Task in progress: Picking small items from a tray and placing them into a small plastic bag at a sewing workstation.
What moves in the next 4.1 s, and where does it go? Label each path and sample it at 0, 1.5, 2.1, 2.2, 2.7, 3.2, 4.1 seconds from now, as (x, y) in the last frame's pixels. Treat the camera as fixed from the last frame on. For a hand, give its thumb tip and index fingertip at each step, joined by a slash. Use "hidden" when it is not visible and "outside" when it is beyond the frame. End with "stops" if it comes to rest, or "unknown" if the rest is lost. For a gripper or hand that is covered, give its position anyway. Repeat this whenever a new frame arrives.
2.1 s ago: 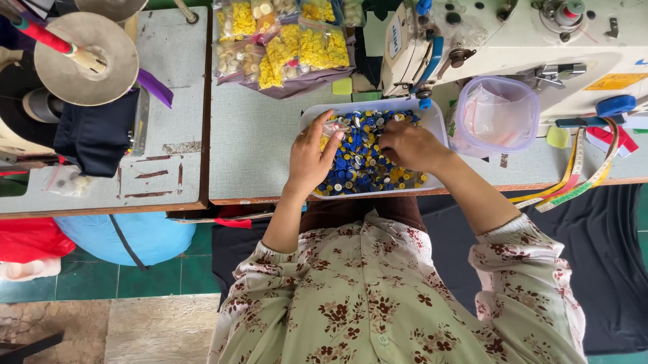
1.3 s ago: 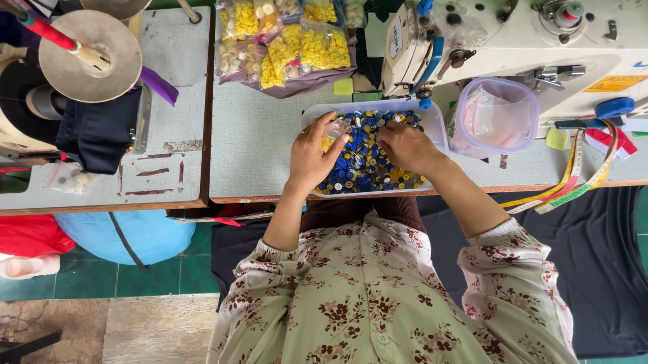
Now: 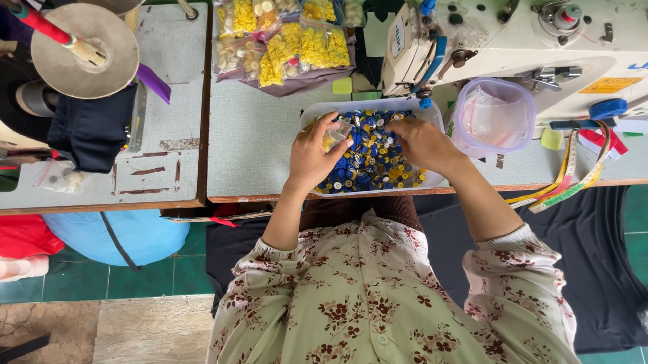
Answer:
right hand: (398, 139)/(390, 132) (379, 139)/(370, 141) (374, 140)/(371, 140) (376, 135)/(372, 137) (393, 128)/(386, 127) (389, 142)/(382, 145) (393, 140)/(388, 140)

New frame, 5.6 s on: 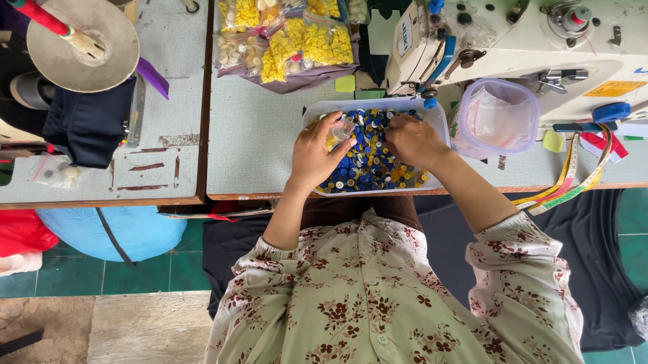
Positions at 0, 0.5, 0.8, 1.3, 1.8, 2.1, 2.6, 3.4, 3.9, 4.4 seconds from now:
right hand: (387, 141)/(391, 143) (388, 141)/(390, 140) (391, 144)/(389, 142) (385, 133)/(384, 133) (361, 122)/(353, 125) (389, 144)/(384, 147) (383, 149)/(382, 145) (387, 148)/(384, 147) (381, 148)/(383, 148) (386, 151)/(386, 148)

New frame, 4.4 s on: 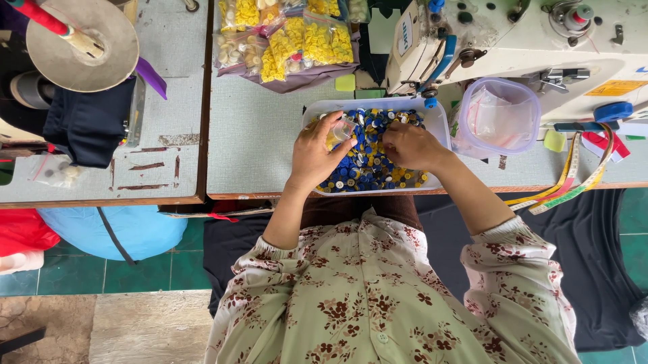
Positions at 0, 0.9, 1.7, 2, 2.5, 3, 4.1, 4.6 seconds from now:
right hand: (386, 151)/(386, 147) (386, 151)/(384, 149) (400, 155)/(394, 158) (395, 163)/(394, 160) (393, 160)/(389, 160) (402, 162)/(397, 165) (392, 164)/(390, 164) (387, 154)/(383, 154)

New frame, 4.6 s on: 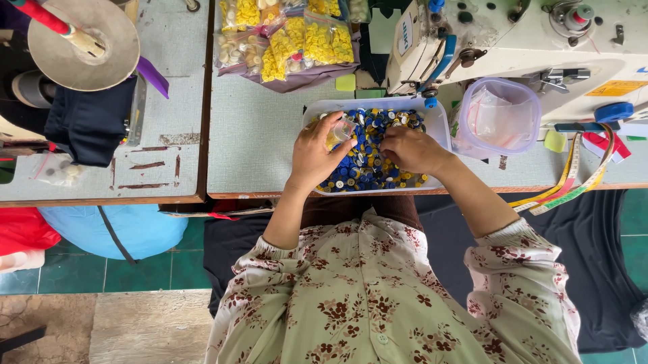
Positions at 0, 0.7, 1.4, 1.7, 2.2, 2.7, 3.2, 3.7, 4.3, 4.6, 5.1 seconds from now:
right hand: (387, 153)/(383, 153) (357, 126)/(346, 130) (405, 155)/(398, 161) (403, 152)/(399, 155) (403, 152)/(402, 151) (404, 153)/(400, 151) (398, 158)/(394, 157) (364, 130)/(359, 131) (388, 152)/(382, 155) (383, 163)/(379, 163) (353, 129)/(348, 125)

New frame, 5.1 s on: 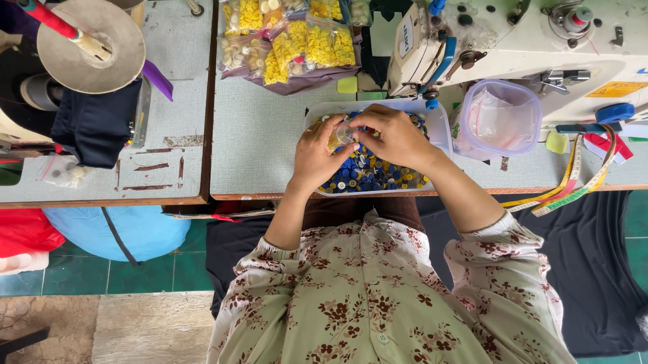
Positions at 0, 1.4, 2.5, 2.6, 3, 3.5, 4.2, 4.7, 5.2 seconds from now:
right hand: (355, 131)/(350, 127) (398, 152)/(397, 150) (408, 165)/(402, 165) (401, 158)/(396, 160) (356, 132)/(350, 133) (428, 156)/(427, 158) (424, 168)/(426, 167) (377, 118)/(365, 119) (417, 131)/(399, 129)

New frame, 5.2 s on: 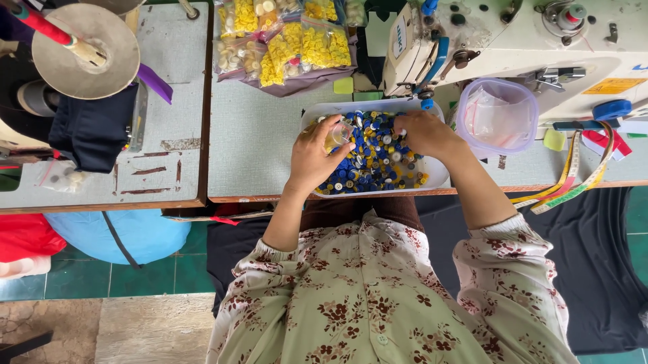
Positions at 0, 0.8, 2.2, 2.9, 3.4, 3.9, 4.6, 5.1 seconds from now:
right hand: (414, 131)/(397, 129) (405, 126)/(399, 122) (400, 132)/(394, 133) (402, 142)/(397, 138) (402, 139)/(400, 139) (404, 132)/(401, 130) (394, 139)/(391, 137) (357, 130)/(355, 128)

